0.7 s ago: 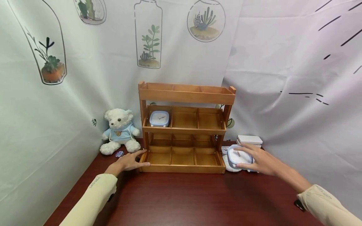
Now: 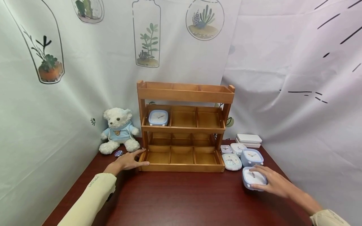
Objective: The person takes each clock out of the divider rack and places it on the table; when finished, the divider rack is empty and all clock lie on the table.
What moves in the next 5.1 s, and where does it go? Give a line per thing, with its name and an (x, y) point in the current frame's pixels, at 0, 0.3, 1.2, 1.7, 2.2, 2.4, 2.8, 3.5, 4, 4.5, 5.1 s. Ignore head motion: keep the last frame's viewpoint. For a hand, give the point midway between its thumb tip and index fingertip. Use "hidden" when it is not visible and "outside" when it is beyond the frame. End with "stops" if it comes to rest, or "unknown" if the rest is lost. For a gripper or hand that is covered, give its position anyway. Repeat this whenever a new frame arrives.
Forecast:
right hand: (250, 181) (253, 184) (257, 183) (255, 180) (244, 170) (236, 162) (213, 143) (185, 120) (163, 115) (153, 116) (151, 118)

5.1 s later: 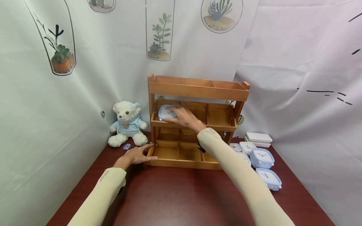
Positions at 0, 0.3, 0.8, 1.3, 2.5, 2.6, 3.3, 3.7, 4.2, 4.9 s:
light blue square alarm clock: (168, 113) (168, 112) (173, 112) (187, 117) (214, 126) (217, 127) (233, 139) (239, 150) (244, 163) (246, 175)
right hand: (161, 114) (161, 112) (167, 113) (182, 118) (211, 128) (214, 129) (230, 140) (236, 153) (243, 166) (244, 179)

